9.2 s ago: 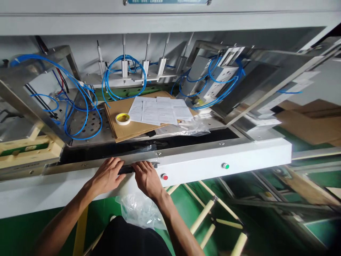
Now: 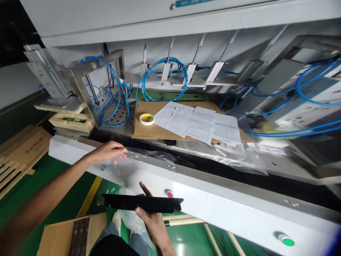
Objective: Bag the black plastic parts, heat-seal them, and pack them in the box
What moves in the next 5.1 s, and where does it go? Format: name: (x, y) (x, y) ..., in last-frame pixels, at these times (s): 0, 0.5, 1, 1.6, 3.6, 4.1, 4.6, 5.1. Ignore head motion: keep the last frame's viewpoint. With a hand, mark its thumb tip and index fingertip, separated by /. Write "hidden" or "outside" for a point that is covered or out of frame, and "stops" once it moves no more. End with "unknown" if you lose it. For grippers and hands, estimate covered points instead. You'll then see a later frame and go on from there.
long black plastic part: (143, 203) (141, 184) (141, 181) (148, 184) (77, 114) (78, 116) (76, 120) (76, 120)
small clear plastic bag: (140, 162) (145, 155) (141, 150) stops
left hand: (127, 148)/(126, 153) (132, 145)/(130, 137) (123, 132)/(121, 125) (119, 151)/(124, 145) (72, 136)/(76, 132) (70, 116)/(69, 112) (92, 170)/(94, 162) (103, 184)/(101, 169)
right hand: (137, 206)/(140, 183) (137, 181)/(146, 173) (137, 176)/(144, 169) (142, 179)/(155, 173) (80, 116)/(84, 111) (85, 124)/(86, 116) (100, 173)/(96, 167) (220, 224)/(236, 226)

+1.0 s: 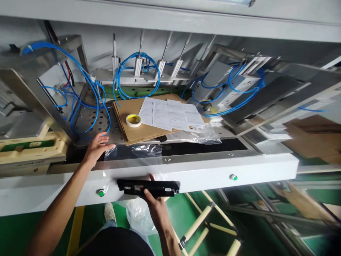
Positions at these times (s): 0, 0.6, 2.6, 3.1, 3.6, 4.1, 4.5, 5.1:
long black plastic part: (148, 188) (156, 189) (27, 135) (31, 138) (28, 145) stops
left hand: (113, 143)/(106, 134) (116, 168)/(119, 158) (34, 174)/(37, 166) (14, 143)/(7, 137) (86, 205)/(84, 193) (105, 211)/(97, 196) (106, 207)/(93, 197) (110, 206)/(98, 197)
right hand: (146, 187)/(146, 173) (154, 188)/(156, 173) (35, 138)/(39, 127) (48, 147)/(47, 135) (105, 207)/(96, 203) (209, 190)/(215, 185) (230, 187)/(234, 182) (228, 187)/(233, 182)

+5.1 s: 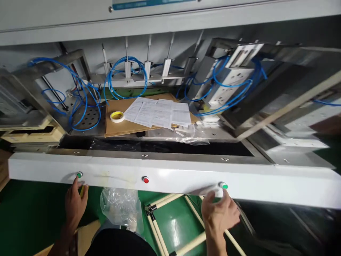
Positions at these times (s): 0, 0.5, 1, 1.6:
left hand: (86, 183)/(79, 174) (89, 169)/(89, 161) (91, 168)/(89, 156) (92, 170)/(92, 156)
right hand: (210, 189)/(219, 186) (125, 163)/(128, 151) (130, 161)/(137, 144) (129, 171)/(133, 148)

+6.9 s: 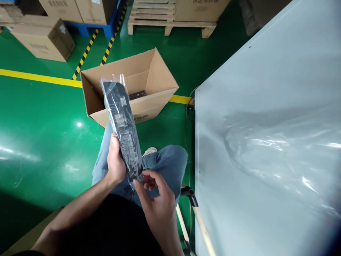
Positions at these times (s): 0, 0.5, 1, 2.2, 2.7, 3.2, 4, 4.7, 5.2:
black plastic part in a clear bag: (123, 129) (118, 127) (124, 138) (150, 160) (146, 143) (135, 146) (147, 170) (144, 179) (137, 177)
right hand: (138, 178)/(141, 173) (143, 178)/(140, 178) (154, 168)/(153, 161) (163, 156)/(161, 161) (141, 165)/(142, 171) (142, 172)/(144, 173) (164, 149)/(168, 143) (189, 147)/(181, 147) (191, 145)/(177, 144)

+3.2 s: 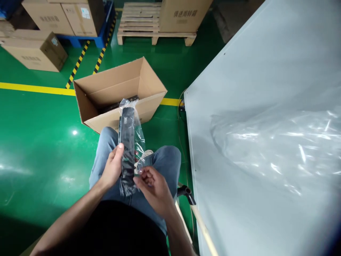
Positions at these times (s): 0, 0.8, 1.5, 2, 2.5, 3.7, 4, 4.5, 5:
black plastic part in a clear bag: (128, 148) (141, 170) (139, 179) (131, 178) (127, 163) (131, 157) (126, 152) (127, 151) (118, 145)
left hand: (123, 140)/(133, 149) (146, 167)/(145, 169) (141, 170)/(141, 176) (130, 163)/(132, 172) (127, 145)/(133, 153) (133, 149)/(139, 148) (126, 141)/(129, 143) (125, 142)/(126, 140) (116, 141)/(110, 135)
right hand: (136, 173)/(139, 173) (155, 149)/(159, 144) (176, 145)/(171, 146) (178, 143)/(167, 143) (146, 164)/(140, 161) (143, 182)/(137, 168) (136, 186)/(142, 164) (138, 172)/(140, 167) (142, 173)/(140, 181)

